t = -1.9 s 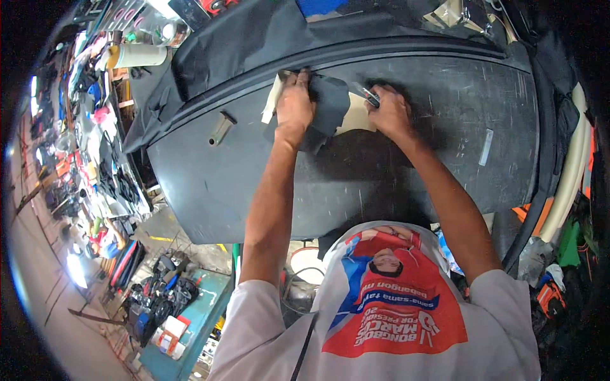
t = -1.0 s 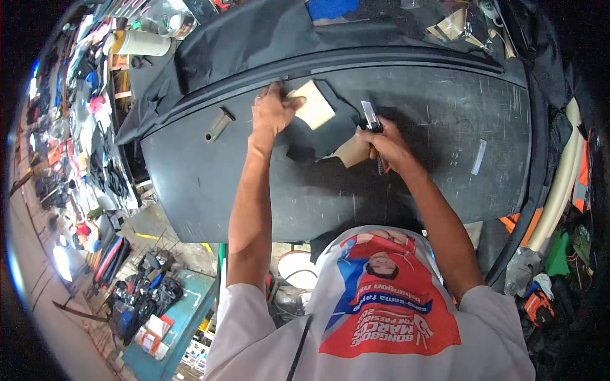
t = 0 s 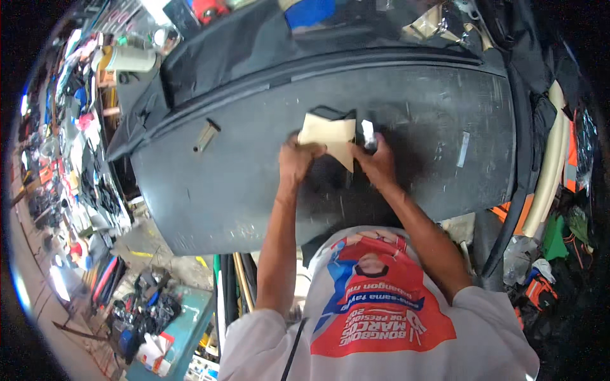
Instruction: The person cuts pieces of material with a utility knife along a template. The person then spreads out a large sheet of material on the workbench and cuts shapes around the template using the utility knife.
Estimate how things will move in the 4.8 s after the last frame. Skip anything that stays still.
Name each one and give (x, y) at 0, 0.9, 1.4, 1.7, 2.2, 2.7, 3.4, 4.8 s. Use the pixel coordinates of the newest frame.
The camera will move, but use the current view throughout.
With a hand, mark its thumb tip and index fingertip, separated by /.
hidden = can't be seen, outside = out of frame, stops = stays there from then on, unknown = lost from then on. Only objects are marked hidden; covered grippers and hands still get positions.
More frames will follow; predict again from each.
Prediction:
utility knife: (369, 136) (373, 102) (420, 4) (462, 7) (369, 123) (337, 174) (346, 182) (398, 184)
small tan cardboard template: (329, 136) (328, 112) (304, 110) (321, 97) (355, 199) (314, 203) (343, 212) (375, 216)
small black fabric piece: (330, 170) (338, 149) (315, 155) (318, 148) (316, 236) (321, 236) (330, 239) hidden
clear plastic bag of pattern pieces: (438, 25) (438, 25) (440, 27) (423, 21) (339, 146) (333, 152) (337, 150) (395, 172)
left hand: (321, 150)/(308, 143) (324, 129)/(318, 115) (298, 126)/(297, 116) (310, 108)/(309, 94) (333, 210)/(342, 186) (296, 218)/(286, 190) (320, 214)/(324, 190) (377, 231)/(370, 199)
right hand: (351, 146)/(365, 136) (355, 103)/(361, 104) (414, 16)/(427, 16) (441, 5)/(443, 9) (346, 142)/(355, 142) (326, 188)/(338, 180) (345, 190)/(344, 176) (383, 192)/(382, 186)

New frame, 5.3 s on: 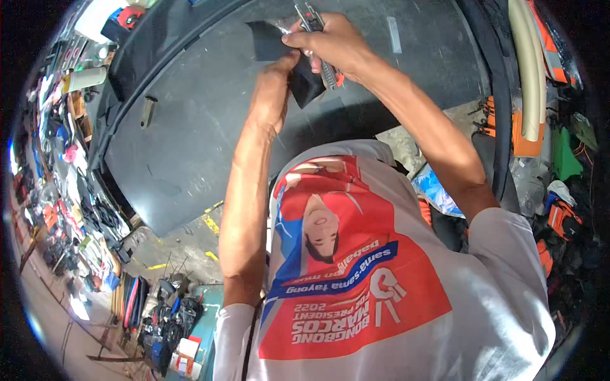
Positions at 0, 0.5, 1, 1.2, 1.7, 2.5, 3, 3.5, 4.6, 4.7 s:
utility knife: (317, 38) (402, 48) (446, 11) (458, 2) (342, 17) outside outside (398, 13) (390, 25) (385, 29)
small black fabric piece: hidden (343, 111) (330, 102) (324, 79) (269, 74) (311, 12) outside outside (352, 28) (357, 31)
clear plastic bag of pattern pieces: (295, 59) (350, 43) (448, 30) (439, 4) outside outside outside outside (381, 4) (376, 12)
left hand: (299, 55)/(310, 58) (311, 51)/(314, 45) (321, 113)/(312, 100) (317, 93)/(307, 86) (280, 85)/(278, 85) (295, 27)/(295, 24) (307, 14)/(305, 13) (323, 26)/(322, 18) (341, 39)/(335, 35) (345, 36)/(337, 31)
right hand: (284, 40)/(290, 40) (380, 4)/(384, 11) outside outside (329, 25)/(343, 9) outside outside/(390, 2) (380, 12)/(386, 17) (371, 23)/(377, 28) (369, 27)/(377, 32)

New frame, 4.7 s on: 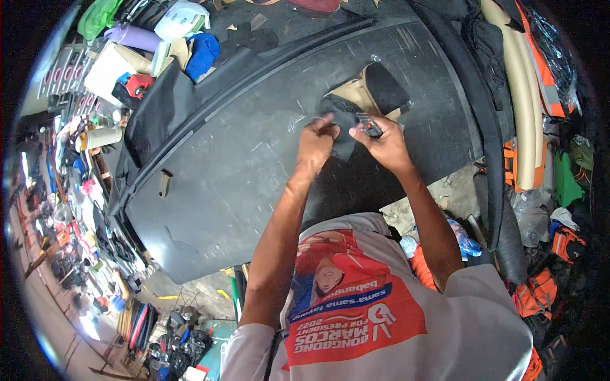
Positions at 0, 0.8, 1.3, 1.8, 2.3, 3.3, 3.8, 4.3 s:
utility knife: (370, 127) (381, 131) (308, 134) (262, 113) (353, 112) (422, 73) (403, 105) hidden
small black fabric piece: (341, 138) (343, 120) (217, 177) (201, 197) hidden hidden (238, 232) (238, 232)
clear plastic bag of pattern pieces: (365, 97) (368, 98) (360, 112) (360, 112) (372, 99) (417, 53) stops
large black fabric sheet: (200, 103) (200, 103) (200, 103) (200, 103) (208, 103) (199, 176) (280, 262) (277, 213)
left hand: (335, 127)/(329, 118) (355, 119)/(358, 103) (257, 178)/(249, 162) (244, 191)/(231, 175) (188, 155)/(177, 141) (163, 245)/(143, 242) (226, 323)/(205, 311) (233, 234)/(218, 219)
right hand: (354, 128)/(363, 130) (366, 129)/(374, 131) (293, 139)/(303, 132) (253, 127)/(262, 124) (348, 120)/(357, 114) (406, 75)/(415, 70) (395, 113)/(410, 104) (450, 122)/(446, 114)

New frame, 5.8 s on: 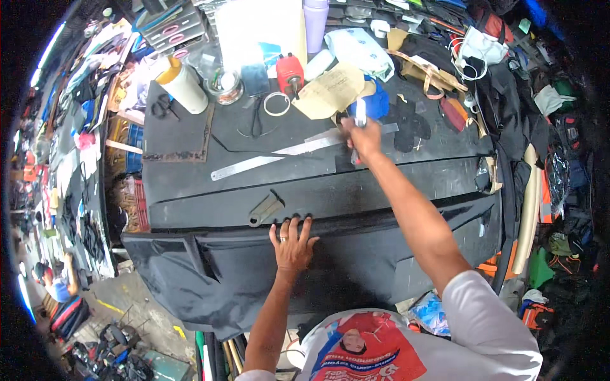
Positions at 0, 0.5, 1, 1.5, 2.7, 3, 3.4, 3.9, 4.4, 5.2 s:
utility knife: (359, 124) (376, 99) (420, 82) (489, 148) (441, 279) (398, 268) (387, 289) hidden hidden hidden
large black fabric sheet: (305, 267) (299, 267) (302, 267) (302, 271) (267, 258) (269, 272) (261, 275) (275, 275) (273, 285) (271, 277)
large tan cardboard template: (364, 90) (366, 89) (386, 82) (446, 143) (400, 275) (396, 227) (405, 248) (392, 251) stops
left hand: (317, 237)/(308, 218) (315, 240)/(307, 222) (315, 240)/(307, 223) (317, 230)/(310, 211) (208, 319)/(207, 315) (224, 328)/(221, 322) (230, 328)/(221, 317) (242, 330)/(238, 323) (234, 330)/(233, 334) (288, 341)/(284, 334)
right hand: (343, 122)/(348, 124) (366, 95)/(367, 98) (401, 80)/(405, 87) (471, 145)/(474, 145) (439, 264)/(437, 259) (396, 255)/(396, 248) (387, 266)/(388, 261) (385, 261)/(391, 248) (382, 264)/(388, 249) unknown

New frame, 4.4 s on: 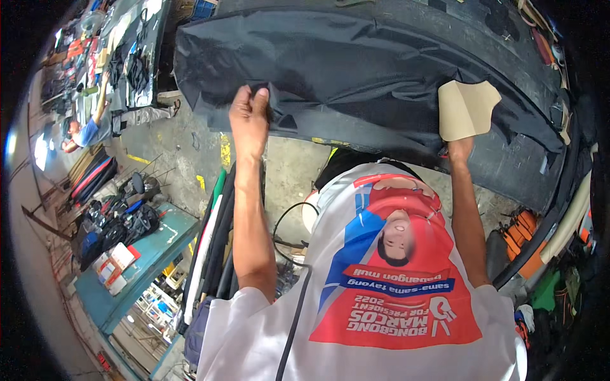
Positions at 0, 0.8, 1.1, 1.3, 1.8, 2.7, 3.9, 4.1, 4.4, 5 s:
utility knife: hidden hidden hidden hidden (464, 138) (499, 142) (360, 102) (334, 110) (321, 101) (382, 101)
large black fabric sheet: (334, 76) (329, 84) (330, 89) (332, 85) (360, 84) (350, 56) (316, 41) stops
large tan cardboard template: (467, 110) (468, 108) (469, 108) (468, 107) (452, 110) (440, 93) (424, 68) stops
left hand: (269, 94)/(265, 101) (320, 157)/(319, 150) (313, 187)/(318, 183) (315, 210)/(318, 208) (337, 56)/(329, 35) outside (308, 136)/(306, 135) (327, 126)/(297, 119) (329, 128)/(292, 119) (333, 130)/(296, 120)

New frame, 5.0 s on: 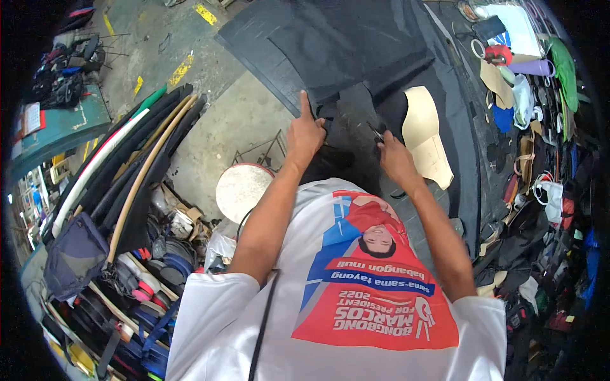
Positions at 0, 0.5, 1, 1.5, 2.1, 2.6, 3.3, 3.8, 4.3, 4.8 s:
utility knife: (378, 134) (372, 161) (406, 139) (430, 206) (372, 262) (226, 274) (311, 271) (392, 258) (409, 190) (404, 204)
large black fabric sheet: (367, 48) (367, 48) (367, 48) (367, 48) (367, 48) (367, 48) (367, 48) (367, 48) (376, 63) (382, 92)
black fabric offcut strip: (327, 109) (328, 137) (404, 81) (428, 154) (363, 249) (243, 267) hidden hidden hidden hidden
left hand: (322, 124)/(299, 92) (330, 146)/(325, 120) (422, 50)/(428, 35) (448, 101)/(452, 103) (371, 251)/(379, 257) (360, 246)/(364, 250) (342, 202)/(352, 204) (330, 151)/(340, 145) (293, 31)/(277, 9) (418, 38)/(430, 25)
right hand: (383, 145)/(386, 139) (363, 166)/(367, 160) (389, 134)/(398, 122) (420, 195)/(425, 196) (373, 256)/(376, 256) (227, 276)/(225, 271) (242, 285)/(237, 285) (388, 251)/(384, 253) (403, 183)/(406, 196) (397, 196)/(395, 203)

